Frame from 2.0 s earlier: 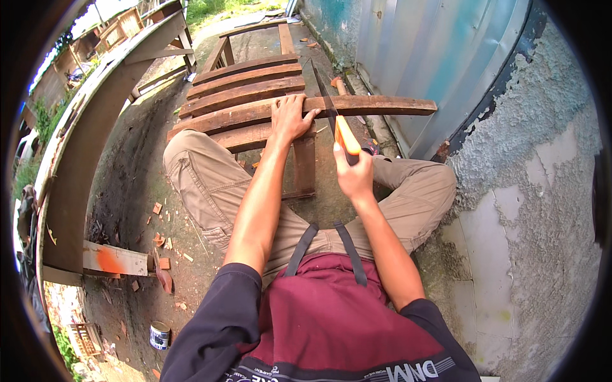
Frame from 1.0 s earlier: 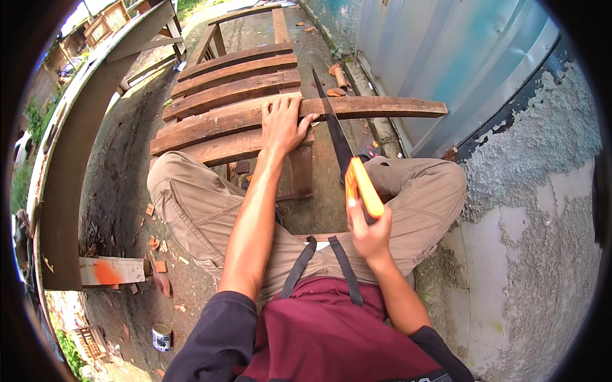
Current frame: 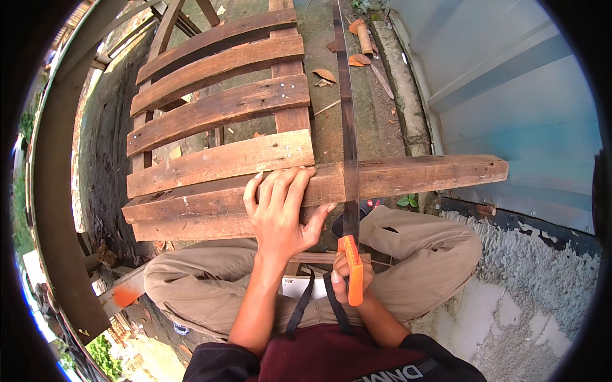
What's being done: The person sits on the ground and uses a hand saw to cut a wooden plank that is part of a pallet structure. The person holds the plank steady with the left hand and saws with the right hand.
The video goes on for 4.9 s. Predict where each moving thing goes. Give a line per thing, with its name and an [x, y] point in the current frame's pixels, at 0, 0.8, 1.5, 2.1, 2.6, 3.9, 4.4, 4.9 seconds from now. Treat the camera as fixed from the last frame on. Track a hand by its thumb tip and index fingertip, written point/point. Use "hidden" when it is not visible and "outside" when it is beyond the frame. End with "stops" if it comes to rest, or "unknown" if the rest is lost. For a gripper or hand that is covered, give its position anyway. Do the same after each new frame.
hand saw with orange handle: [351, 177] [346, 223] [353, 244] [363, 240] [357, 242] [352, 169] [356, 196] [365, 266]
long thick wooden plank: [316, 184] [319, 172] [310, 166] [308, 164] [308, 168] [314, 162] [307, 163] [310, 167]
left hand: [331, 206]/[309, 172] [331, 185]/[309, 155] [312, 143]/[301, 136] [323, 147]/[308, 140] [327, 180]/[307, 151] [300, 144]/[292, 147] stops
right hand: [334, 269]/[339, 275] [321, 322]/[325, 324] [341, 315]/[344, 316] [356, 316]/[357, 314] [352, 318]/[353, 316] [347, 236]/[349, 248] [351, 269]/[355, 265] [361, 338]/[364, 332]

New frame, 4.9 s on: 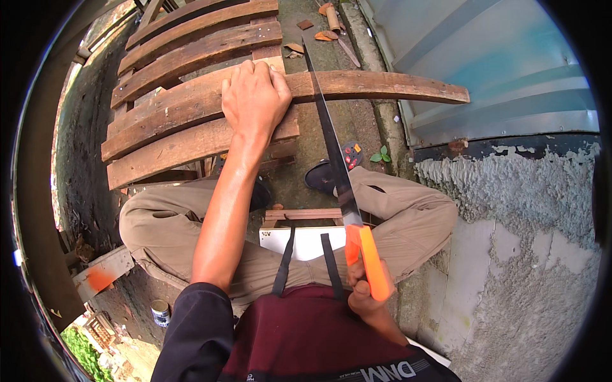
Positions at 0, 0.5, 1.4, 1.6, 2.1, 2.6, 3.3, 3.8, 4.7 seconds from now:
hand saw with orange handle: [342, 181] [334, 148] [327, 97] [342, 135] [330, 109] [321, 66] [328, 114] [325, 69] [322, 89]
right hand: [350, 267]/[352, 263] [334, 225]/[342, 223] [333, 148]/[332, 166] [345, 215]/[347, 232] [324, 176]/[327, 194] [316, 131]/[320, 147] [326, 180]/[330, 194] [319, 138]/[323, 158] [320, 151]/[322, 165]

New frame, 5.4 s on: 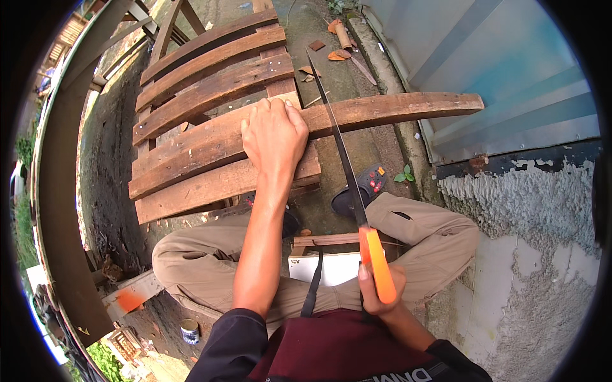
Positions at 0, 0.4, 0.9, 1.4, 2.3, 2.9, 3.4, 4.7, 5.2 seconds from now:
hand saw with orange handle: [352, 186] [348, 184] [344, 165] [350, 192] [357, 192] [352, 181] [355, 188] [338, 134] [351, 175]
right hand: [362, 261]/[364, 265] [351, 261]/[351, 261] [345, 234]/[348, 240] [346, 275]/[354, 274] [365, 278]/[372, 271] [357, 260]/[364, 254] [361, 269]/[368, 259] [341, 210]/[347, 210] [355, 250]/[358, 250]

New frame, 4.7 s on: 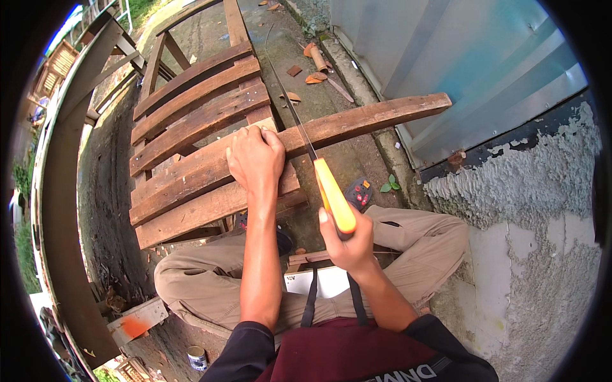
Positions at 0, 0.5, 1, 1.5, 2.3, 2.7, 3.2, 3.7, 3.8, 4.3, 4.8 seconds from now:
hand saw with orange handle: [312, 153] [328, 188] [334, 208] [330, 199] [327, 172] [338, 208] [327, 182] [321, 163] [330, 186] [324, 175] [310, 141]
long thick wooden plank: [289, 142] [288, 144] [284, 146] [282, 149] [276, 151] [280, 150] [278, 151] [279, 149] [277, 152] [280, 148] [284, 145]
right hand: [322, 220]/[328, 220] [340, 256]/[344, 257] [347, 287]/[349, 288] [342, 274]/[344, 275] [341, 244]/[344, 249] [353, 287]/[357, 291] [340, 255]/[345, 258] [332, 231]/[334, 232] [350, 267]/[351, 255] [334, 245]/[337, 248] [314, 203]/[322, 215]

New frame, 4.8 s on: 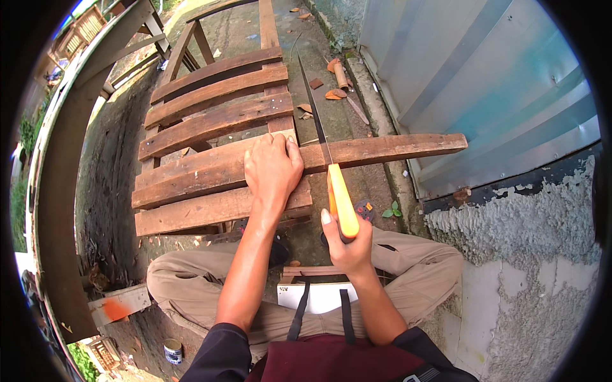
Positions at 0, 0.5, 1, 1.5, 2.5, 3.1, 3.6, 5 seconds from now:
hand saw with orange handle: [329, 160] [328, 156] [338, 185] [337, 206] [333, 209] [338, 233] [337, 200] [342, 218]
right hand: [325, 222]/[330, 234] [328, 222]/[334, 235] [340, 252]/[344, 259] [344, 281]/[346, 282] [333, 281]/[337, 280] [340, 302]/[344, 309] [336, 276]/[339, 278] [347, 302]/[350, 310]

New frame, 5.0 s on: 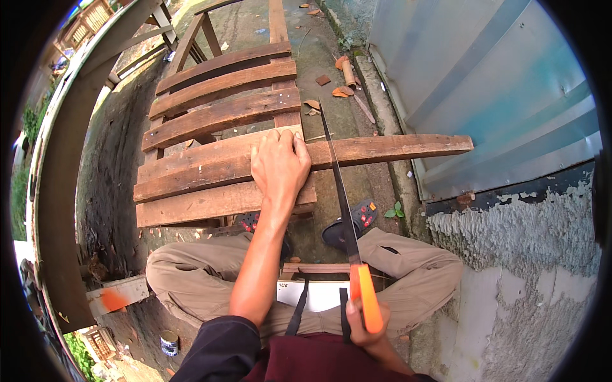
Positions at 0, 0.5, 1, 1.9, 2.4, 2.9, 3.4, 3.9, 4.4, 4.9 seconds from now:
hand saw with orange handle: [345, 215] [349, 237] [343, 205] [357, 213] [381, 193] [364, 196] [363, 194] [362, 199] [366, 209] [373, 219]
long thick wooden plank: [303, 157] [305, 158] [303, 157] [305, 153] [303, 148] [303, 139] [302, 139] [304, 144] [305, 151] [309, 160]
left hand: [294, 139]/[288, 143] [295, 136]/[287, 140] [294, 138]/[287, 141] [295, 132]/[287, 136] [296, 116]/[286, 126] [301, 103]/[285, 109] [302, 103]/[285, 109] [300, 104]/[288, 108] [312, 150]/[293, 139] [313, 173]/[298, 148]
right hand: [347, 300]/[350, 308] [351, 323]/[353, 329] [341, 283]/[345, 287] [352, 296]/[356, 300] [370, 275]/[370, 279] [360, 271]/[360, 277] [358, 268]/[357, 273] [355, 271]/[357, 277] [366, 285]/[367, 290] [364, 306]/[368, 311]

